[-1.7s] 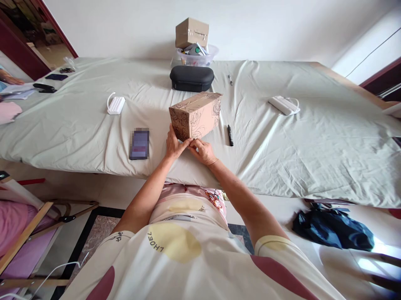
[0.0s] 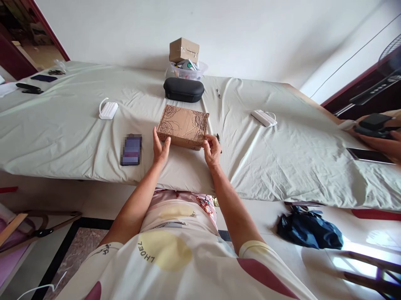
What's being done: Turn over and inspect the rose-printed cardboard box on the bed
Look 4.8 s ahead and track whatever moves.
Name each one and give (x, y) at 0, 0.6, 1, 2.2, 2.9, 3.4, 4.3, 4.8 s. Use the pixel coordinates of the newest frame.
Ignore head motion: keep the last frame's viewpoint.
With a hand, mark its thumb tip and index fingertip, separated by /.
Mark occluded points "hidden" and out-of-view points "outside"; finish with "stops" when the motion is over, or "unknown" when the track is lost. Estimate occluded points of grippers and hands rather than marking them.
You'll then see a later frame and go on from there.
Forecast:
left hand: (167, 137)/(156, 126) (186, 148)/(184, 136) (182, 147)/(182, 136) (177, 141)/(172, 136) (174, 140)/(173, 140) (184, 148)/(166, 128) (175, 141)/(167, 128) (163, 138)/(169, 130)
right hand: (204, 140)/(202, 136) (189, 146)/(185, 139) (204, 138)/(206, 130) (204, 137)/(207, 129) (187, 147)/(194, 133) (183, 150)/(184, 140) (204, 139)/(214, 129) (209, 137)/(211, 139)

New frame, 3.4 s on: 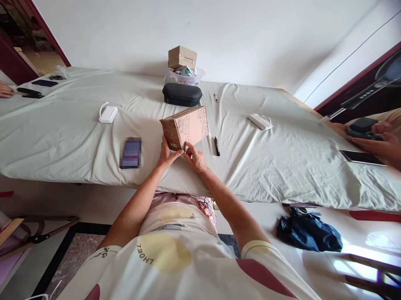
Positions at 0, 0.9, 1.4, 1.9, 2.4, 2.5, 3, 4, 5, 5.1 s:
rose-printed cardboard box: (184, 127) (186, 129) (185, 129) (185, 135) (180, 134) (179, 134) (181, 133) (183, 133) (186, 134) (186, 135)
left hand: (182, 150)/(165, 132) (174, 144)/(167, 131) (162, 141)/(168, 133) (169, 141)/(169, 131) (163, 138)/(162, 134) (161, 138)/(161, 133) (171, 142)/(154, 130) (177, 147)/(158, 132) (172, 142)/(166, 132) (171, 142)/(167, 133)
right hand: (182, 153)/(183, 143) (202, 142)/(212, 132) (208, 140)/(209, 142) (207, 140)/(208, 143) (197, 147)/(199, 144) (197, 148)/(198, 145) (195, 147)/(199, 141) (196, 149)/(202, 136) (205, 150)/(204, 144) (205, 150)/(203, 144)

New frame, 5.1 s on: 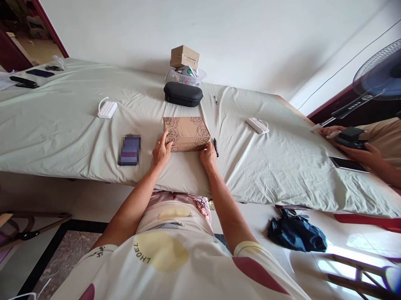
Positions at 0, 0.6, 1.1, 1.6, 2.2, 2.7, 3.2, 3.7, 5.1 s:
black marker pen: (216, 148) (216, 148) (216, 148) (216, 148) (214, 144) (214, 146) (220, 141) (197, 146) (174, 156)
left hand: (171, 141)/(167, 131) (173, 141)/(167, 132) (173, 141)/(167, 132) (172, 140)/(167, 133) (171, 140)/(166, 132) (172, 140)/(167, 132) (171, 143)/(166, 132) (169, 145)/(165, 130) (161, 139)/(168, 130)
right hand: (203, 150)/(202, 144) (204, 150)/(203, 144) (203, 150)/(203, 144) (203, 151)/(203, 144) (210, 151)/(208, 146) (210, 149)/(210, 145) (220, 142)/(217, 137) (195, 149)/(192, 141) (173, 160)/(168, 156)

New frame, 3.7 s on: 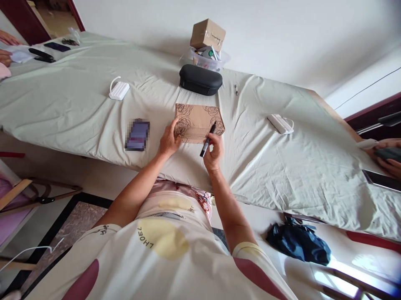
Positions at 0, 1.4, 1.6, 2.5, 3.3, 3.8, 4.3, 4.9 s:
black marker pen: (208, 139) (181, 147) (183, 149) (227, 141) stops
smartphone with lit screen: (138, 135) (138, 135) (138, 135) (138, 135) (138, 135) (140, 134) (144, 140) (149, 150)
left hand: (179, 135)/(177, 118) (170, 127)/(180, 119) (171, 127)/(180, 119) (177, 129)/(175, 118) (137, 141)/(123, 138) (145, 146)/(131, 138) unknown
right hand: (206, 141)/(203, 133) (181, 151)/(176, 146) (182, 151)/(178, 146) (222, 147)/(223, 140) (210, 139)/(221, 130) (222, 138)/(225, 129) (176, 164)/(172, 158) (174, 165)/(171, 161)

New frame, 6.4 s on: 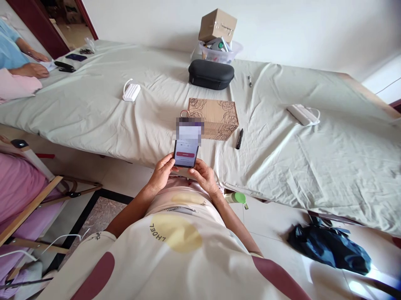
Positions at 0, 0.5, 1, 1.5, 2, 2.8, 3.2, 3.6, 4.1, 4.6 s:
smartphone with lit screen: (187, 143) (185, 143) (160, 131) (152, 133) stops
left hand: (176, 158)/(180, 153) (175, 158)/(179, 154) (154, 138)/(151, 139) (144, 137)/(142, 136) (174, 116)/(173, 110) (194, 124)/(190, 114) (189, 123)/(190, 118) (192, 129)/(188, 114) (190, 129)/(191, 122) (189, 129)/(189, 125)
right hand: (190, 169)/(189, 159) (188, 169)/(186, 159) (183, 174)/(179, 167) (237, 140)/(236, 134) (240, 136)/(241, 134) (234, 126)/(236, 117) (237, 127)/(234, 127) (230, 132)/(234, 128) (228, 135)/(231, 129) (225, 132)/(230, 129)

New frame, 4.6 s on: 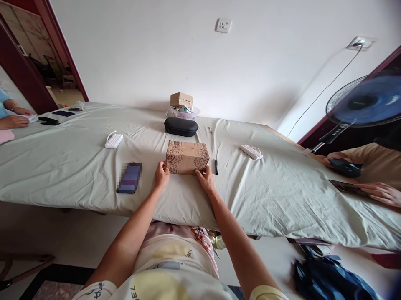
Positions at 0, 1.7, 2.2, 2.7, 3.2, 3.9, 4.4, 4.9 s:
rose-printed cardboard box: (187, 157) (182, 160) (183, 161) (188, 161) (187, 162) (189, 167) (188, 162) (186, 158)
right hand: (197, 169)/(201, 166) (182, 182)/(183, 181) (198, 170)/(198, 171) (197, 173)/(199, 166) (195, 172)/(193, 162) (207, 165)/(208, 168) (204, 166)/(207, 171) (198, 173)/(200, 171)

